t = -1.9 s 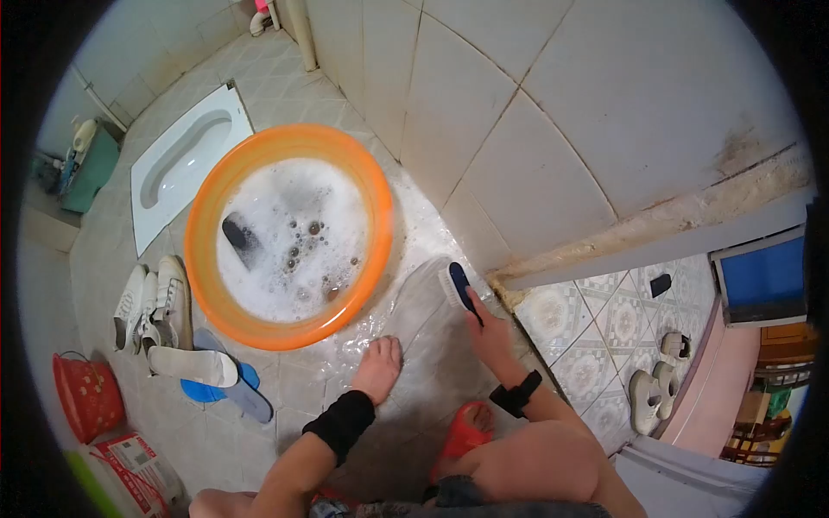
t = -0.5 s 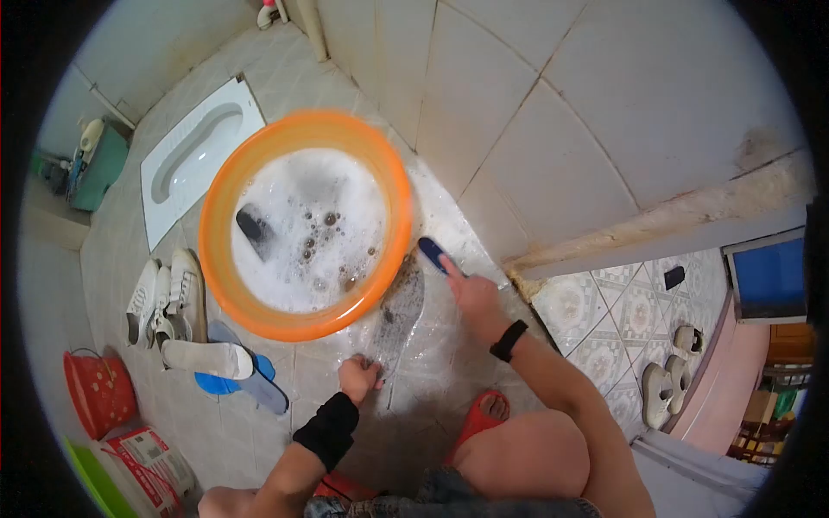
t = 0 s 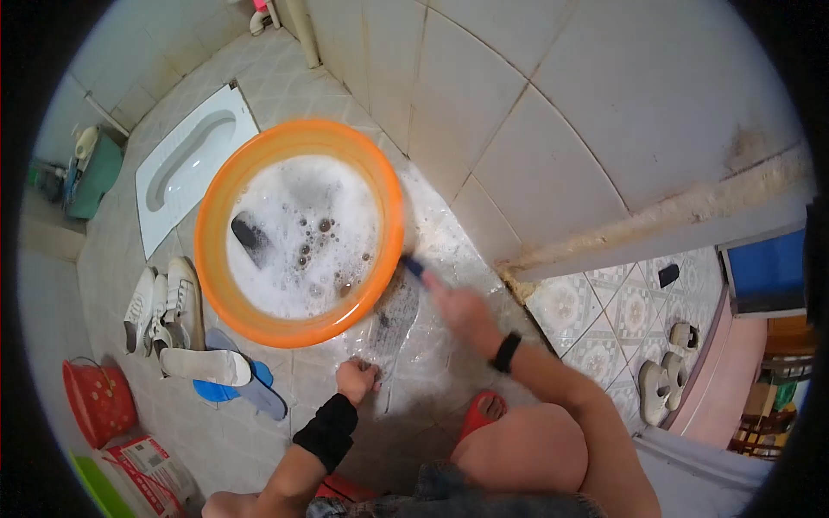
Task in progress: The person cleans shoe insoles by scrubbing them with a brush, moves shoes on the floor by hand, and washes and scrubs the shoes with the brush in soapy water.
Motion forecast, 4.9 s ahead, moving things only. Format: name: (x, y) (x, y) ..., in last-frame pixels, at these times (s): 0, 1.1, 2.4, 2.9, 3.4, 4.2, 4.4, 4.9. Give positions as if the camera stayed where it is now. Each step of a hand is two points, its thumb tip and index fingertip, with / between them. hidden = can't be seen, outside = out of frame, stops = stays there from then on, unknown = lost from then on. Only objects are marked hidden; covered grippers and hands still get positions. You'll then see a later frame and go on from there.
navy scrub brush with white bristles: (416, 268) (409, 278) (394, 318) (468, 273) (474, 300) (426, 259) (383, 328) (389, 308)
worn gray and beige insole: (392, 319) (391, 326) (394, 308) (409, 278) (411, 306) (391, 316) (394, 307) (394, 308)
left hand: (374, 368)/(368, 373) (375, 371)/(366, 386) (376, 368)/(368, 375) (409, 295)/(412, 268) (404, 288)/(402, 279) (380, 363)/(373, 363) stops
right hand: (433, 298)/(436, 278) (435, 304)/(416, 279) (428, 339)/(415, 318) (479, 301)/(480, 277) (485, 324)/(490, 312) (440, 297)/(431, 274) (411, 325)/(428, 326) (422, 330)/(407, 311)

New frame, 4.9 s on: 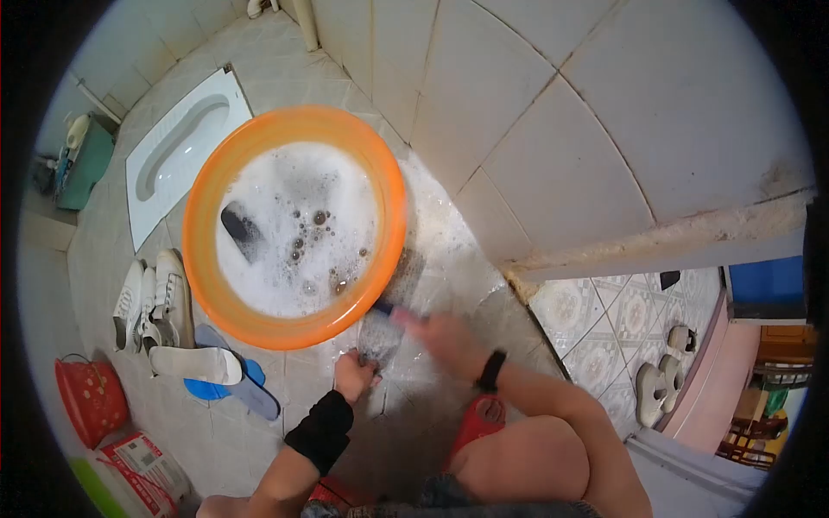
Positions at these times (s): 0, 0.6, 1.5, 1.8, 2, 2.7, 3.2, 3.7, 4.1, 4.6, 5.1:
navy scrub brush with white bristles: (387, 308) (432, 243) (376, 351) (416, 249) (400, 282) (442, 253) (402, 291) (459, 229) (460, 287) (447, 278) (451, 292)
worn gray and beige insole: (391, 306) (391, 307) (394, 306) (389, 308) (388, 315) (430, 288) (396, 319) (397, 316) (396, 314) (241, 384) (187, 365)
left hand: (377, 362)/(371, 364) (376, 361)/(368, 366) (373, 359)/(365, 362) (375, 360)/(366, 365) (375, 363)/(369, 367) (409, 342)/(423, 313) (393, 388)/(395, 364) (392, 387)/(396, 362) (394, 363)/(393, 326) (215, 401)/(211, 394) (303, 260)/(289, 220)
right hand: (422, 332)/(406, 312) (450, 277)/(445, 250) (399, 336)/(417, 328) (443, 283)/(439, 256) (423, 311)/(415, 287) (454, 282)/(451, 264) (435, 317)/(420, 295) (462, 262)/(461, 238) (469, 313)/(469, 288) (456, 304)/(456, 278) (462, 316)/(461, 289)

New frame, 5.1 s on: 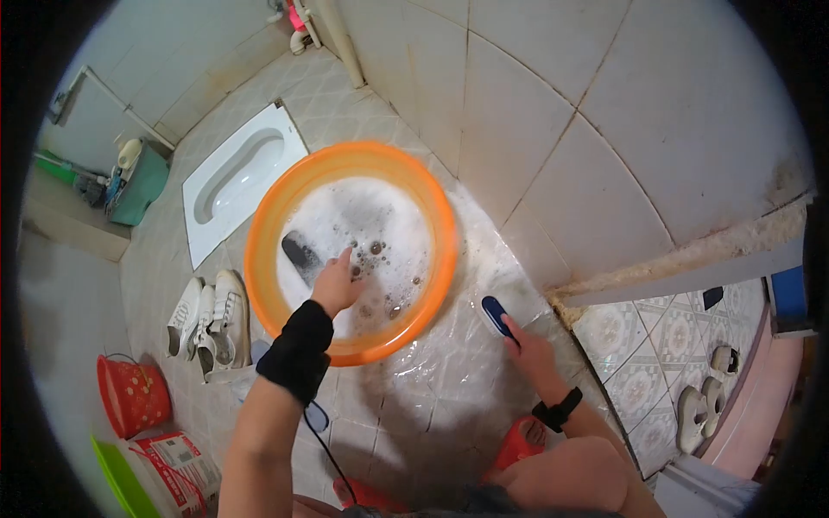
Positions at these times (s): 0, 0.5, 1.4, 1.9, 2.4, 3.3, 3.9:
navy scrub brush with white bristles: (497, 317) (515, 324) (496, 329) (496, 332) (500, 330) (526, 314) (469, 297)
worn gray and beige insole: hidden hidden hidden (365, 321) (370, 323) (457, 326) (448, 341)
left hand: (360, 287)/(347, 249) (380, 276)/(375, 253) (352, 344)/(348, 325) (350, 351)/(346, 341) (354, 329)/(379, 308) (435, 363)/(440, 342) (427, 378)/(422, 389)
right hand: (507, 341)/(507, 315) (526, 350)/(526, 324) (508, 352)/(507, 327) (510, 355)/(508, 331) (512, 353)/(512, 329) (531, 339)/(537, 315) (492, 326)/(481, 304)

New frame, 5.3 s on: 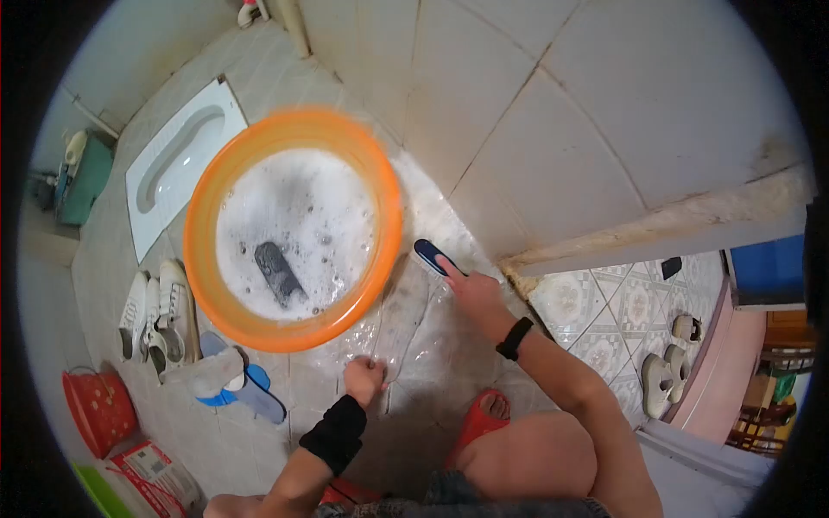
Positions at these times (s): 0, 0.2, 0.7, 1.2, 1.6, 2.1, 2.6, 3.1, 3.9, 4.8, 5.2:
navy scrub brush with white bristles: (434, 258) (405, 330) (439, 253) (417, 264) (407, 278) (384, 344) (437, 263) (462, 238) (487, 293) (450, 260) (450, 260)
worn gray and beige insole: (400, 312) (398, 309) (401, 310) (401, 308) (400, 312) (399, 309) (399, 308) (402, 304) (428, 314) (406, 310) (407, 310)
left hand: (386, 362)/(381, 375) (384, 361)/(375, 372) (385, 363)/(378, 375) (385, 358)/(376, 371) (385, 358)/(376, 372) (384, 359)/(376, 373) (385, 362)/(378, 373) (384, 344)/(374, 331) (412, 287)/(408, 280) (376, 352)/(371, 358) (380, 351)/(372, 358)
right hand: (445, 296)/(438, 269) (438, 322)/(438, 303) (454, 298)/(446, 269) (442, 288)/(441, 260) (434, 309)/(426, 280) (415, 337)/(421, 321) (457, 287)/(450, 261) (477, 263)/(471, 239) (496, 318)/(499, 292) (462, 306)/(461, 278) (469, 297)/(466, 268)

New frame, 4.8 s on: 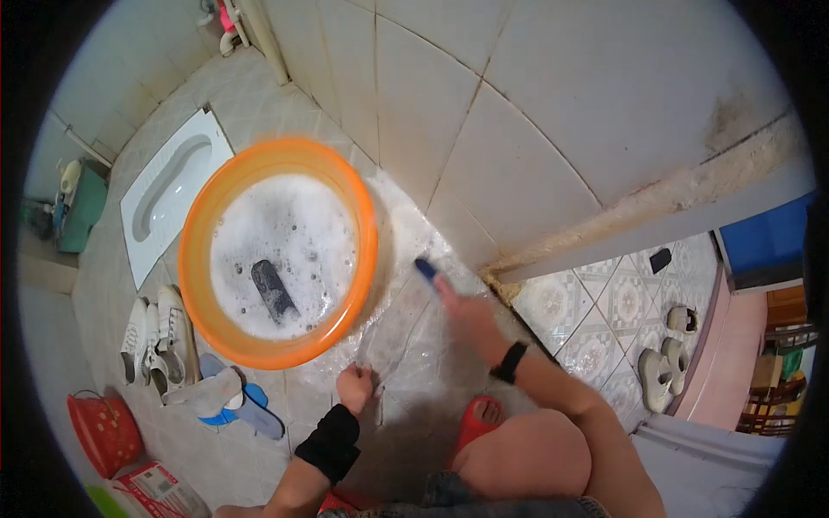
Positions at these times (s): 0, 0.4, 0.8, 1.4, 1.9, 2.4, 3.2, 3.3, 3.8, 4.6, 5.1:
navy scrub brush with white bristles: (430, 273) (430, 273) (448, 267) (465, 280) (400, 290) (387, 354) (382, 350) (412, 270) (419, 252) (426, 263) (425, 277)
left hand: (367, 366)/(363, 372) (370, 365)/(363, 372) (370, 359)/(364, 360) (388, 379)/(387, 356) (382, 396)/(381, 372) (384, 394)/(384, 371) (384, 396)/(384, 374) (384, 395)/(384, 372) (382, 394)/(383, 372) (383, 394)/(383, 370) (396, 380)/(389, 365)
right hand: (444, 316)/(442, 289) (450, 307)/(445, 280) (460, 292)/(458, 268) (472, 304)/(475, 281) (422, 315)/(411, 289) (430, 344)/(413, 321) (416, 349)/(400, 331) (432, 293)/(423, 271) (439, 281)/(429, 256) (441, 295)/(446, 270) (443, 301)/(436, 277)

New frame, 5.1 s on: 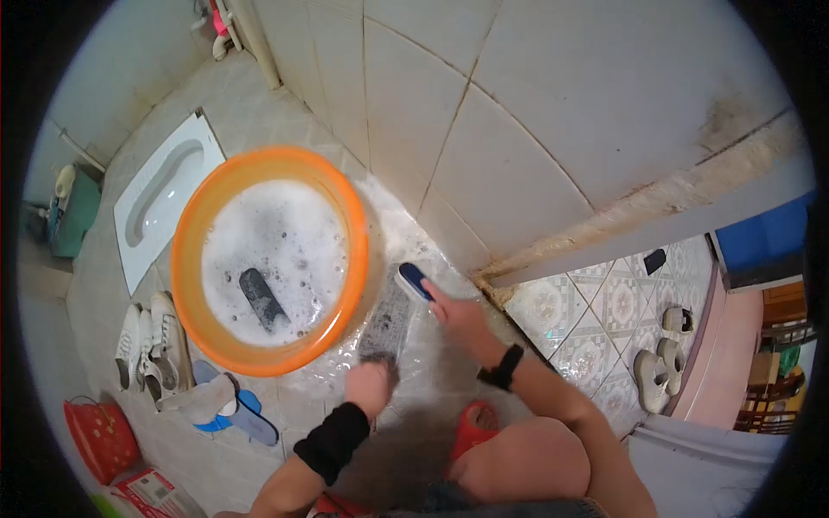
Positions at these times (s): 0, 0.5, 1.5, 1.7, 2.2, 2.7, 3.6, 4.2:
navy scrub brush with white bristles: (416, 282) (453, 313) (439, 289) (362, 381) (408, 292) (404, 291) (430, 283) (422, 302)
worn gray and beige insole: (387, 321) (406, 316) (386, 350) (380, 349) (379, 345) (377, 344) (371, 341) (250, 424)
left hand: (388, 386)/(381, 371) (403, 293)/(417, 265) (343, 376)/(345, 363) (336, 377)/(338, 371) (342, 383)/(336, 381) (344, 379)/(334, 377) (327, 370)/(322, 370) (243, 329)/(235, 311)
right hand: (434, 307)/(427, 282) (467, 337)/(463, 313) (450, 318)/(451, 292) (395, 386)/(383, 366) (414, 333)/(419, 319) (425, 316)/(415, 292) (443, 308)/(438, 284) (437, 324)/(432, 302)

